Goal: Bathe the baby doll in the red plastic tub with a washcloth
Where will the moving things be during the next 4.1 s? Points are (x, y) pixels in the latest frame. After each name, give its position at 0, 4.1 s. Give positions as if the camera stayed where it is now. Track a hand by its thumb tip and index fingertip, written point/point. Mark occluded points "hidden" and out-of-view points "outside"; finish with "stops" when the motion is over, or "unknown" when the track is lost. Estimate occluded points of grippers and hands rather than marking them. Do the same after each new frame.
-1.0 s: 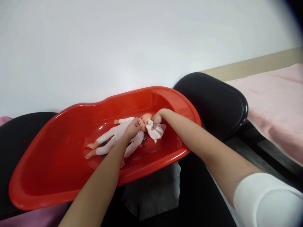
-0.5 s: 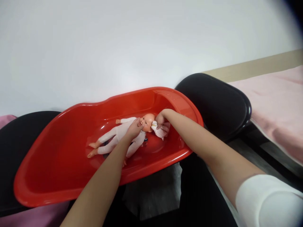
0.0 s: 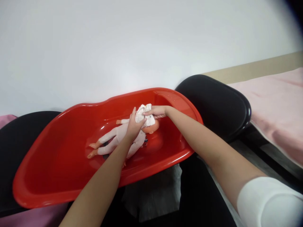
white washcloth: (145, 115) (128, 123)
left hand: (145, 118)/(137, 108) (129, 127)/(134, 121)
right hand: (142, 116)/(141, 115) (151, 129)/(147, 117)

